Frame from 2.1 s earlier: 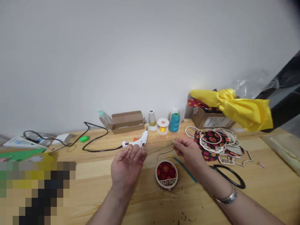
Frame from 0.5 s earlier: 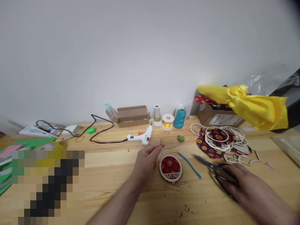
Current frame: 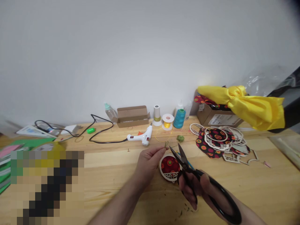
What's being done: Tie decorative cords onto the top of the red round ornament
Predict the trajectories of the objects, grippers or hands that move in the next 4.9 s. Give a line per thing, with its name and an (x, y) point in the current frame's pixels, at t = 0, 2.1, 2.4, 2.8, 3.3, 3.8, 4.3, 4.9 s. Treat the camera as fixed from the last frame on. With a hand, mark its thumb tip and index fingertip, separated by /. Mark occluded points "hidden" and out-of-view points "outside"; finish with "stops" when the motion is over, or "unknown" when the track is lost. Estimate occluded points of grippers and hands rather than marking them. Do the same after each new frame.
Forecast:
olive green cord: (166, 145) (158, 140) (159, 141) (156, 139) (156, 138) (157, 142) (158, 143) (159, 143)
black scissors: (199, 181) (234, 175) stops
red round ornament: (169, 167) (169, 167) (169, 167) (166, 166) (169, 160) stops
left hand: (167, 149)/(169, 148) (159, 144)/(162, 144) (159, 145)/(161, 144) (156, 143)/(160, 142) (157, 143)/(159, 141) (160, 145)/(162, 146) (161, 145)/(163, 146) (162, 146)/(164, 148)
right hand: (204, 176)/(181, 188) (183, 141)/(177, 141) (189, 134)/(184, 134) (169, 181)/(162, 163) (168, 177)/(163, 145) (170, 171)/(166, 144) (172, 172)/(167, 144) (173, 172)/(165, 145)

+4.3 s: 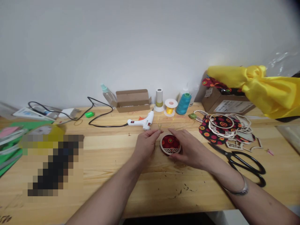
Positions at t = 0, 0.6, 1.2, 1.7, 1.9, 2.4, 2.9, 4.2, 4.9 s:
olive green cord: (160, 128) (161, 128) (161, 128) (160, 127) (163, 128) (168, 134) (167, 132) (161, 129) (193, 161)
teal tassel: (191, 149) (191, 149) (191, 149) (191, 149) (191, 149) (191, 149) (191, 149) (184, 143) (184, 144)
left hand: (162, 130)/(164, 131) (164, 131)/(166, 133) (163, 131)/(165, 132) (163, 129)/(166, 132) (166, 132)/(170, 133) (169, 138)/(176, 138) (159, 130)/(158, 124) (161, 128)/(163, 129) (187, 172)/(196, 183)
right hand: (173, 156)/(168, 129) (174, 156)/(167, 130) (172, 153)/(165, 131) (170, 148)/(166, 130) (167, 134)/(165, 131) (169, 135)/(168, 135) (182, 123)/(183, 125) (182, 125)/(180, 129) (194, 141)/(193, 146)

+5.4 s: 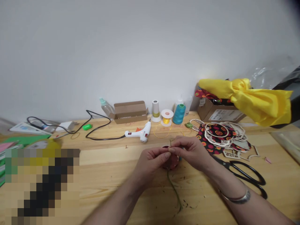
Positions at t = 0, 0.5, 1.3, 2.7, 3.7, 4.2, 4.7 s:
olive green cord: (171, 181) (170, 180) (169, 180) (168, 177) (178, 159) (179, 170) (173, 177)
left hand: (171, 154)/(177, 158) (167, 150)/(174, 153) (169, 150)/(172, 149) (170, 150)/(169, 152) (178, 180)/(181, 183) (169, 155)/(174, 156) (170, 152)/(172, 148)
right hand: (170, 150)/(170, 152) (169, 148)/(167, 149) (168, 149)/(167, 149) (171, 143)/(173, 146) (180, 144)/(182, 146) (183, 157)/(183, 158) (169, 147)/(172, 151)

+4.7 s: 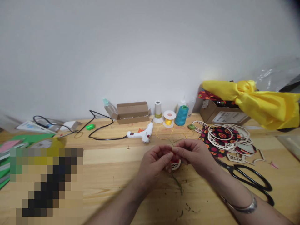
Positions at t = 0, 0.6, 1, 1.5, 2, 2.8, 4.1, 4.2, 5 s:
olive green cord: (175, 179) (172, 178) (171, 178) (181, 154) (184, 165) (170, 149) (168, 148) (168, 148) (167, 160)
left hand: (173, 154)/(174, 150) (171, 151)/(171, 152) (175, 156)/(175, 158) (182, 169)/(187, 170) (185, 193)/(191, 202) (173, 154)/(176, 154) (168, 151)/(169, 153) (167, 149)/(168, 151) (162, 144)/(159, 146)
right hand: (172, 148)/(175, 153) (172, 148)/(175, 152) (173, 146)/(176, 150) (184, 136)/(187, 142) (188, 136)/(191, 141) (171, 151)/(174, 154) (172, 146)/(174, 155) (171, 148)/(173, 156) unknown

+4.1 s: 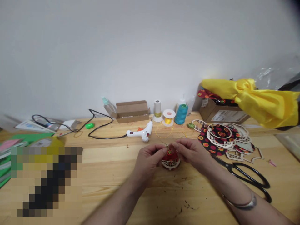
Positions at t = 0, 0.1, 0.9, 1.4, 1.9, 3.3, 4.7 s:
olive green cord: (167, 147) (167, 147) (167, 159) (168, 146) (169, 146) (171, 144) (169, 146)
left hand: (168, 149)/(168, 151) (167, 148)/(167, 150) (161, 143)/(159, 145) (169, 148)/(170, 150) (173, 152)/(174, 153) (169, 148)/(169, 150) (173, 152)/(176, 154)

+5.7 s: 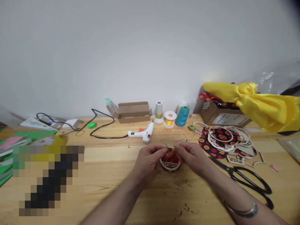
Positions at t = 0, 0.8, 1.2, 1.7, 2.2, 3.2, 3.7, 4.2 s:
olive green cord: (168, 147) (164, 152) (168, 151) (172, 148) (173, 148) (170, 147) (174, 148) (177, 144)
left hand: (168, 149)/(168, 152) (166, 147)/(163, 151) (173, 152)/(172, 154) (174, 153)/(176, 154) (175, 153)/(176, 154) (172, 150)/(172, 157) (176, 157)/(175, 162) (173, 160)/(176, 162)
right hand: (173, 146)/(177, 159) (167, 169)/(166, 174) (170, 152)/(170, 151) (172, 147)/(174, 151) (172, 146)/(177, 151) (171, 149)/(173, 152) (176, 146)/(178, 150) (177, 142)/(180, 147)

